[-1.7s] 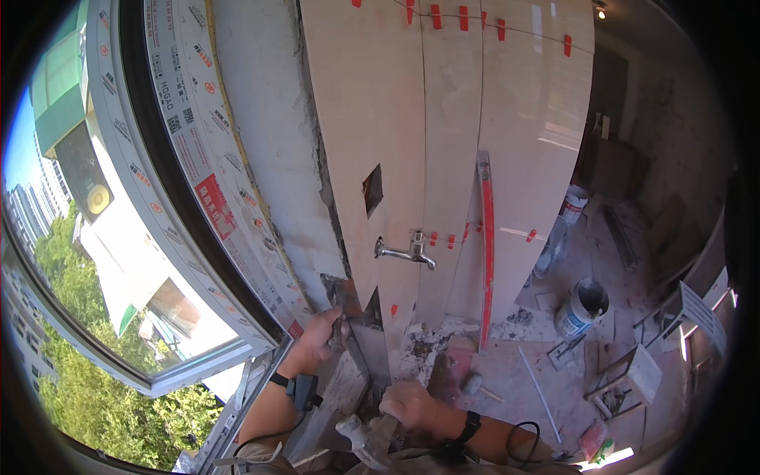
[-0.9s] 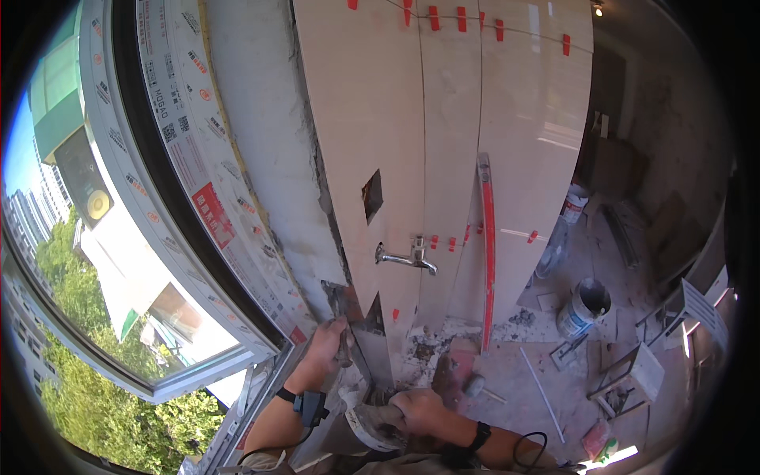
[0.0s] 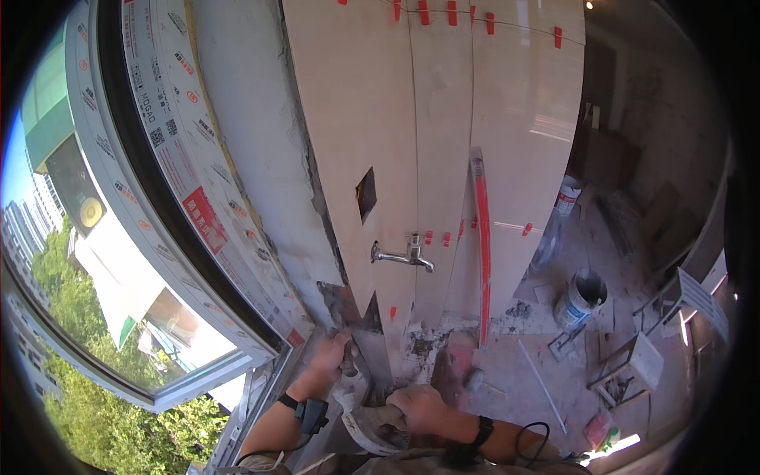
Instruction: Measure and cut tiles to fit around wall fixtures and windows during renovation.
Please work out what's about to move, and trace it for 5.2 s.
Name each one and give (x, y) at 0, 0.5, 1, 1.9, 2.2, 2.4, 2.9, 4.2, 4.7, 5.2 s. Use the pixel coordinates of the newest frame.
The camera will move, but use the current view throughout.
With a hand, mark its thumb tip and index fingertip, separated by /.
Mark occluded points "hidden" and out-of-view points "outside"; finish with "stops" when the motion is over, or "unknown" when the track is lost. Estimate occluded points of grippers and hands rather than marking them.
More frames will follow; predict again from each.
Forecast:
claw hammer: (368, 422) (416, 444) (407, 406) (400, 421) (402, 403) (391, 376) (416, 416) (392, 380) (411, 429) (430, 423)
metal chisel: (348, 357) (356, 351) (362, 348) (356, 347) (359, 349) (362, 343) (364, 348) (365, 347) (357, 345) (358, 351)
left hand: (346, 326)/(352, 335) (352, 323)/(358, 330) (355, 317)/(362, 322) (352, 317)/(358, 322) (351, 318)/(360, 316) (357, 312)/(366, 309) (359, 319)/(365, 320) (359, 321)/(365, 325) (355, 319)/(360, 323) (352, 324)/(357, 329)
right hand: (386, 413)/(392, 403) (404, 421)/(409, 414) (402, 395)/(406, 389) (407, 411)/(404, 402) (406, 395)/(411, 390) (406, 391)/(409, 387) (406, 399)/(419, 401) (397, 390)/(401, 386) (401, 405)/(414, 404) (412, 402)/(421, 399)

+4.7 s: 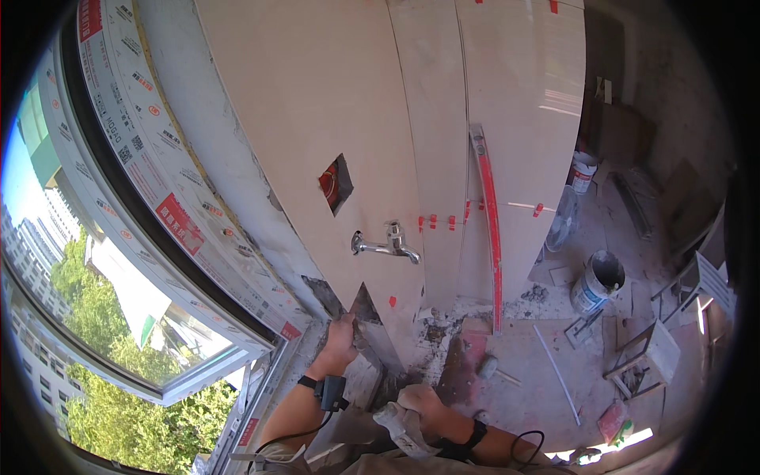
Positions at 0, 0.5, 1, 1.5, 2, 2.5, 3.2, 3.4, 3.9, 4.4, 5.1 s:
claw hammer: (403, 427) (422, 422) (381, 373) (405, 391) (421, 419) (389, 389) (393, 416) (394, 400) (393, 419) (383, 381) (391, 395)
right hand: (394, 402)/(408, 401) (405, 399)/(415, 396) (398, 381)/(405, 381) (403, 385)/(416, 390) (401, 396)/(406, 391) (394, 385)/(407, 385) (392, 392)/(407, 395) (391, 391)/(405, 393) (392, 393)/(407, 394) (396, 390)/(406, 392) (395, 390)/(404, 388)

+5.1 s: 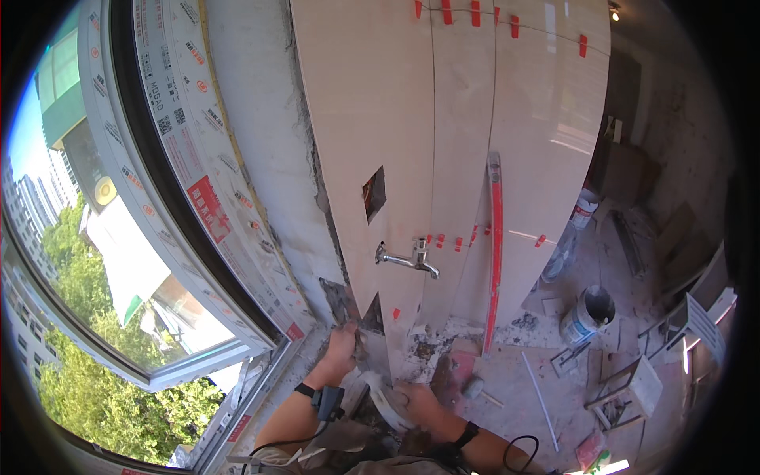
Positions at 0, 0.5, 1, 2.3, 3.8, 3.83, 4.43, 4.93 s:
claw hammer: (387, 403) (392, 435) (373, 384) (372, 412) (466, 384) (468, 383) (516, 394) (529, 396)
metal chisel: (359, 349) (353, 347) (354, 340) (353, 342) (431, 392) (439, 391) (503, 391) (517, 393)
left hand: (353, 318)/(359, 325) (349, 320)/(356, 325) (349, 326)/(353, 327) (341, 313)/(351, 313) (436, 392)/(443, 398) (443, 391)/(450, 398) (335, 340)/(328, 332) (348, 342)/(349, 338)
right hand: (392, 398)/(400, 397) (384, 409)/(397, 410) (381, 397)/(394, 400) (375, 403)/(380, 398) (454, 402)/(451, 402) (457, 400)/(453, 400) (507, 407)/(509, 409) (520, 409)/(522, 414)

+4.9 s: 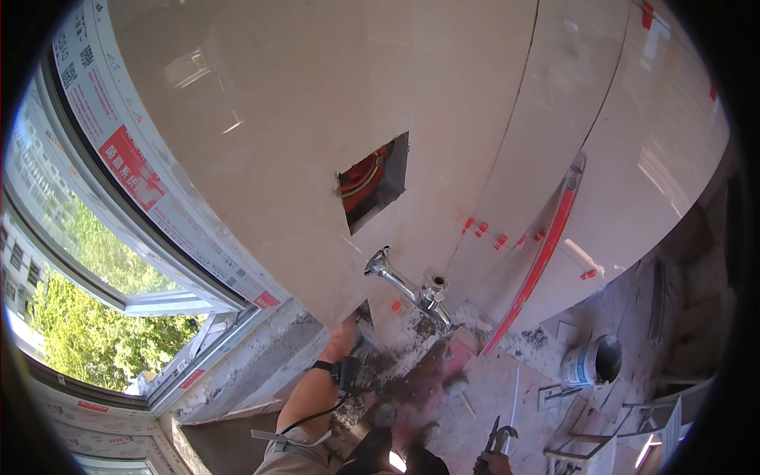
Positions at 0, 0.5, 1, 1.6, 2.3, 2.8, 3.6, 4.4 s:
claw hammer: (501, 445) (502, 440) (507, 443) (504, 440) (501, 434) stops
metal chisel: (493, 436) (494, 430) (500, 434) (498, 431) (495, 426) (499, 427) (501, 419) (497, 425)
left hand: (352, 309)/(355, 305) (353, 302)/(353, 302) (365, 299)/(366, 301) (347, 314)/(348, 313) (360, 316)/(359, 313) (364, 327)/(369, 308) (375, 313)/(378, 321) (367, 317)/(370, 316)
right hand: (485, 453)/(484, 460) (488, 448)/(485, 454) (492, 451)/(489, 457) (490, 448)/(488, 454) (491, 444)/(488, 450) (494, 444)/(492, 450) (498, 437)/(495, 443) (494, 442)/(492, 448)

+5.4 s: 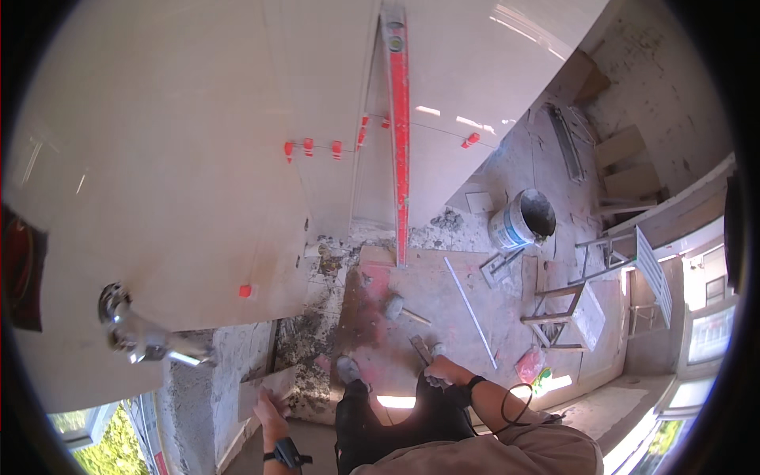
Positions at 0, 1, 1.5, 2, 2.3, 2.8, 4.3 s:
claw hammer: (430, 359) (420, 306) (423, 306) (423, 306) (423, 306) (423, 306) hidden
metal chisel: (419, 348) (428, 316) (430, 306) (430, 306) (430, 306) (430, 306) hidden
long steel ruler: (471, 311) (471, 311) (455, 313) (443, 324) (444, 321) (457, 311) (592, 319)
left hand: (264, 387)/(272, 389) (372, 418)/(379, 423) (365, 411)/(373, 416) (380, 393)/(384, 404) (391, 400)/(397, 411) (380, 400)/(384, 412) (555, 210)/(554, 213)
right hand: (425, 370)/(427, 373) (428, 316)/(427, 308) (465, 316)/(466, 316) (458, 322)/(459, 322) (444, 317)/(447, 313) (465, 311)/(464, 310) (601, 317)/(596, 322)

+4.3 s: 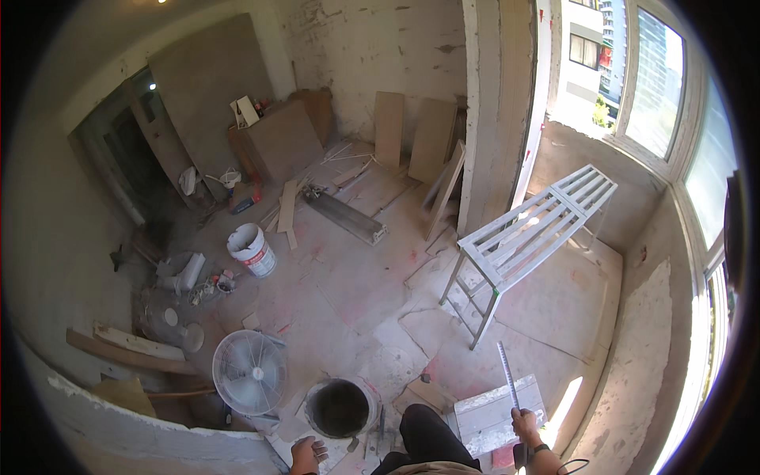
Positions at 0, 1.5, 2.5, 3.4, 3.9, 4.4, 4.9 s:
long steel ruler: (514, 398) (401, 200) (351, 158) (354, 156) (360, 154) (356, 153) (331, 147)
small rectangular beige tile: hidden (345, 175) (345, 175) (345, 175) (346, 174) (342, 160) (311, 151)
left hand: (313, 437)/(316, 440) (290, 203)/(292, 204) (283, 190)/(284, 192) (329, 184)/(330, 189) (337, 190)/(336, 194) (342, 170)/(343, 174) (311, 165)/(314, 167)
right hand: (514, 409)/(513, 418) (405, 210)/(408, 216) (355, 167)/(363, 170) (360, 160)/(363, 161) (365, 154)/(367, 155) (361, 157)/(363, 157) (333, 155)/(336, 157)

